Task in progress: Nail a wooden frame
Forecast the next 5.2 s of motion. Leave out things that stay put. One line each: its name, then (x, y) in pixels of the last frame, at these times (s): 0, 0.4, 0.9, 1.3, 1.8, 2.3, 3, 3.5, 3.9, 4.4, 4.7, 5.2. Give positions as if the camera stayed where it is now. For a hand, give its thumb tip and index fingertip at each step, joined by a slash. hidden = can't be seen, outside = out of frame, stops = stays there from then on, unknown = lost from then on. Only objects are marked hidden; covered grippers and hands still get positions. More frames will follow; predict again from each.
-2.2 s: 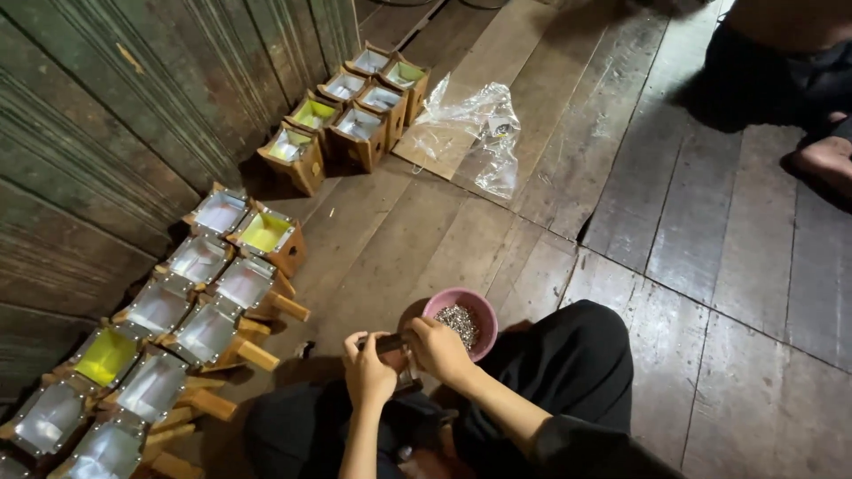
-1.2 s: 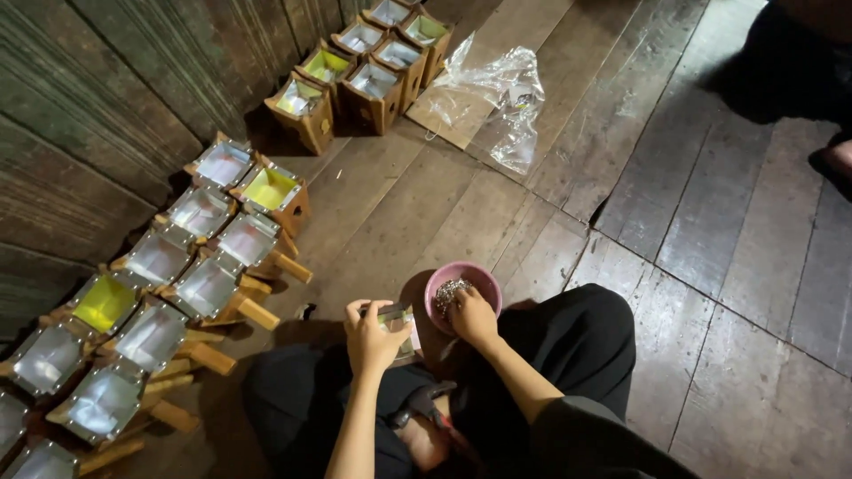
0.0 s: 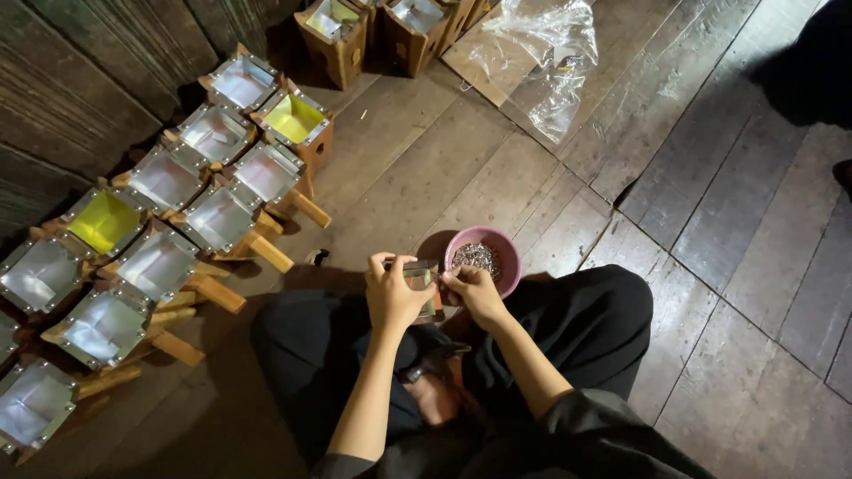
claw hammer with red and black handle: (445, 367) (445, 367) (445, 367) (484, 345) (480, 305) (499, 320) (483, 368) (453, 390) stops
left hand: (430, 288)/(411, 265) (429, 287)/(411, 264) (433, 288)/(413, 265) (434, 290)/(414, 264) (437, 298)/(409, 265) (436, 305)/(405, 258) (407, 264)/(420, 249) (457, 300)/(479, 307) (471, 344)/(476, 317) (377, 305)/(379, 301) (388, 303)/(386, 298) (387, 302)/(380, 300)
right hand: (440, 274)/(441, 278) (433, 275)/(438, 282) (452, 347)/(459, 350) (481, 380)/(481, 357) (482, 337)/(485, 311) (486, 340)/(490, 333) (487, 408)/(477, 383) (466, 420)/(459, 394) (496, 336)/(480, 335) (406, 320)/(403, 297) (401, 315)/(398, 302) (397, 317)/(395, 302)

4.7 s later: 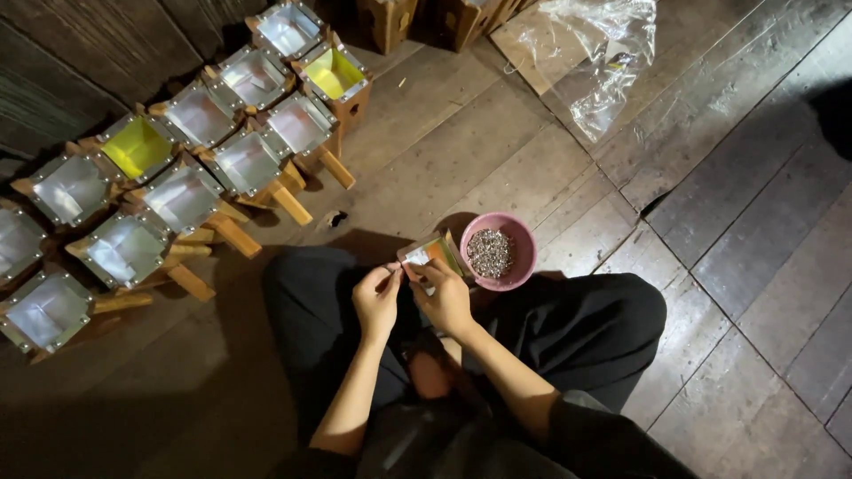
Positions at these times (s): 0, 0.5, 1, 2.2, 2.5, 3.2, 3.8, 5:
claw hammer with red and black handle: (446, 362) (446, 362) (446, 362) (473, 317) (437, 292) (460, 318) (446, 365) (446, 365)
left hand: (400, 271)/(399, 265) (399, 270)/(392, 267) (369, 255)/(381, 250) (402, 262)/(408, 261) (402, 259)/(407, 261) (405, 261)/(410, 259) (412, 262)/(407, 245) (404, 262)/(388, 263)
right hand: (411, 284)/(410, 270) (407, 285)/(407, 270) (439, 302)/(441, 280) (472, 359)/(468, 319) (447, 329)/(440, 285) (468, 352)/(459, 317) (477, 299)/(481, 298) (517, 253)/(519, 249)

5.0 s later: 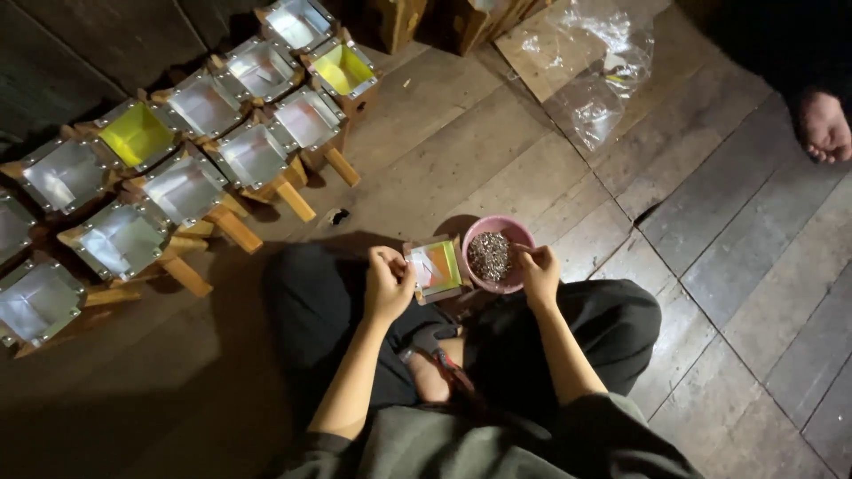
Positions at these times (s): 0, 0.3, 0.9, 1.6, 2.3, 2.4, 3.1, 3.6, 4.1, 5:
small wooden frame box with clear top: (435, 269) (435, 266) (409, 268) (416, 266) (430, 263) (428, 266) (425, 267) (425, 266) (428, 263) (424, 270)
claw hammer with red and black handle: (446, 363) (446, 363) (446, 363) (446, 363) (474, 339) (479, 323) (469, 299) (462, 296) (479, 326) (446, 368)
left hand: (408, 257)/(392, 258) (406, 266)/(392, 256) (403, 265)/(388, 254) (406, 264)/(388, 257) (435, 298)/(394, 249) (434, 297)/(394, 248) (434, 297)/(394, 246) (435, 296)/(395, 245) (417, 275)/(391, 256) (407, 263)/(382, 256)
right hand: (519, 252)/(521, 248) (464, 242)/(468, 237) (404, 251)/(407, 253) (411, 245)/(412, 256) (470, 386)/(473, 362) (470, 363)/(478, 336) (445, 315)/(455, 293) (433, 312)/(442, 287) (471, 363)/(470, 336) (436, 276)/(441, 267)

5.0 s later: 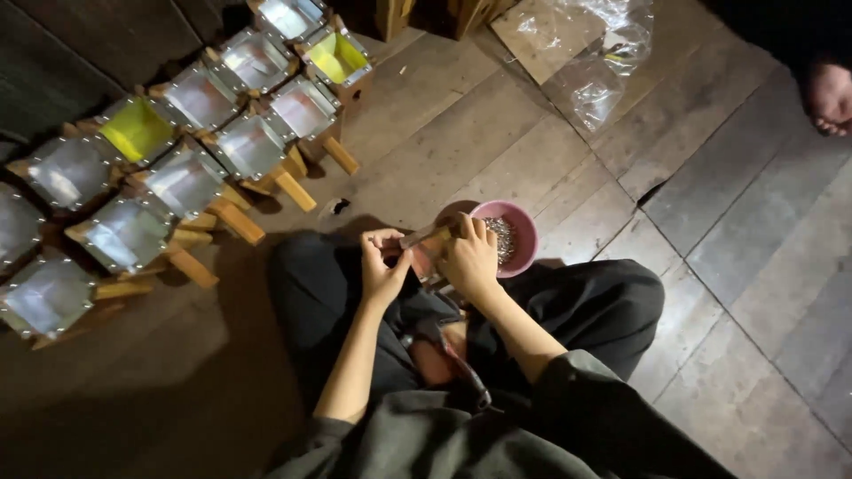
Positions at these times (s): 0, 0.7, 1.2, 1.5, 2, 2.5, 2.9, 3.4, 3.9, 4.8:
small wooden frame box with clear top: (427, 255) (439, 249) (437, 248) (436, 248) (438, 251) (444, 244) (450, 239) (456, 238) (451, 236) (450, 233)
claw hammer with red and black handle: (447, 350) (447, 350) (447, 350) (447, 350) (447, 350) (447, 350) (447, 350) (447, 350) (447, 350) (523, 290)
left hand: (411, 249)/(385, 243) (428, 281)/(408, 271) (439, 289)/(428, 278) (439, 287)/(423, 283) (437, 286)/(428, 282) (462, 278)/(446, 280) (472, 263)/(456, 260) (487, 221)/(488, 222) (485, 224)/(488, 224) (486, 228)/(493, 227)
right hand: (440, 262)/(444, 252) (464, 276)/(468, 275) (460, 267)/(461, 273) (457, 274)/(459, 272) (452, 284)/(460, 269) (463, 260)/(479, 252) (471, 244)/(482, 229) (471, 242)/(481, 227) (472, 245)/(480, 234) (523, 327)/(519, 306)

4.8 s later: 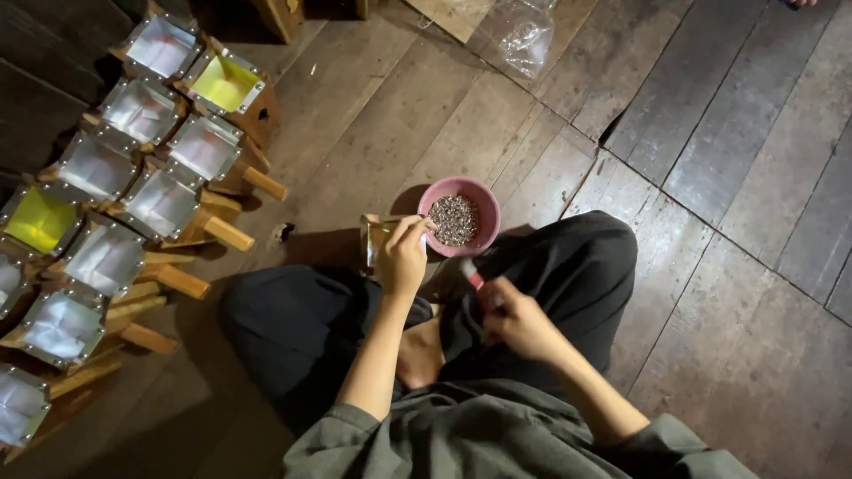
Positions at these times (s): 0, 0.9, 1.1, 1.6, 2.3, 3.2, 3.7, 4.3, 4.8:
claw hammer with red and black handle: (478, 283) (470, 251) (482, 269) (422, 351) stops
left hand: (424, 230)/(431, 227) (418, 232)/(425, 226) (418, 234)/(428, 225) (421, 238)/(406, 215) (418, 236)/(395, 222) stops
right hand: (486, 322)/(477, 301) (473, 288)/(470, 248) (482, 308)/(476, 284) (433, 375)/(424, 364) (424, 219)/(421, 213) (474, 222)/(477, 216) (428, 229)/(429, 225) (419, 223)/(425, 232) (418, 222)/(424, 235)

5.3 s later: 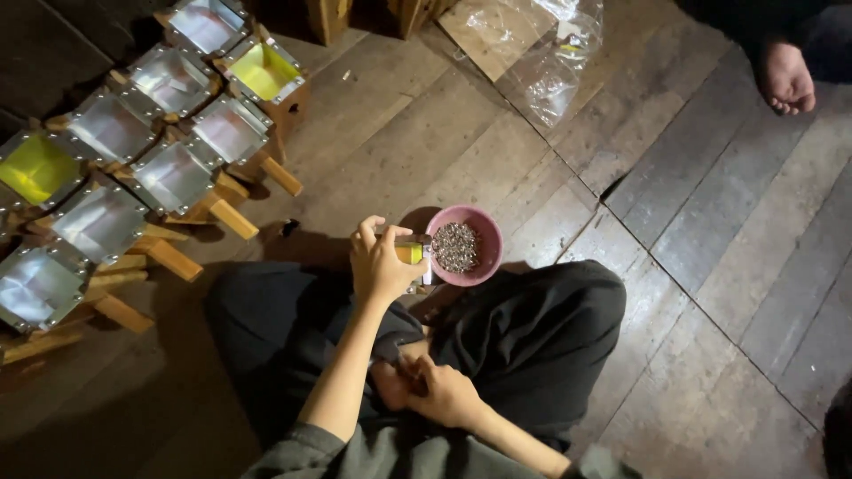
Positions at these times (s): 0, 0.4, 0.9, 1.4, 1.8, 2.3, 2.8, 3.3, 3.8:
small wooden frame box with clear top: (409, 261) (410, 260) (410, 258) (408, 262) (407, 260) (399, 262) (388, 261) (381, 272) (382, 271)
claw hammer with red and black handle: (413, 369) (474, 316) (470, 268) (475, 269) (461, 281) (451, 346) (415, 369) stops
left hand: (423, 260)/(408, 238) (420, 260)/(406, 239) (423, 262)/(404, 237) (424, 263)/(403, 236) (421, 268)/(402, 236) (372, 268)/(368, 243) (425, 250)/(424, 257) (350, 270)/(323, 252) (350, 275)/(313, 260)
right hand: (409, 394)/(419, 374) (479, 357)/(474, 340) (467, 305)/(475, 271) (470, 306)/(477, 277) (459, 314)/(465, 292) (454, 386)/(448, 366) (417, 384)/(420, 359) (423, 308)/(417, 277) (416, 311)/(403, 296)

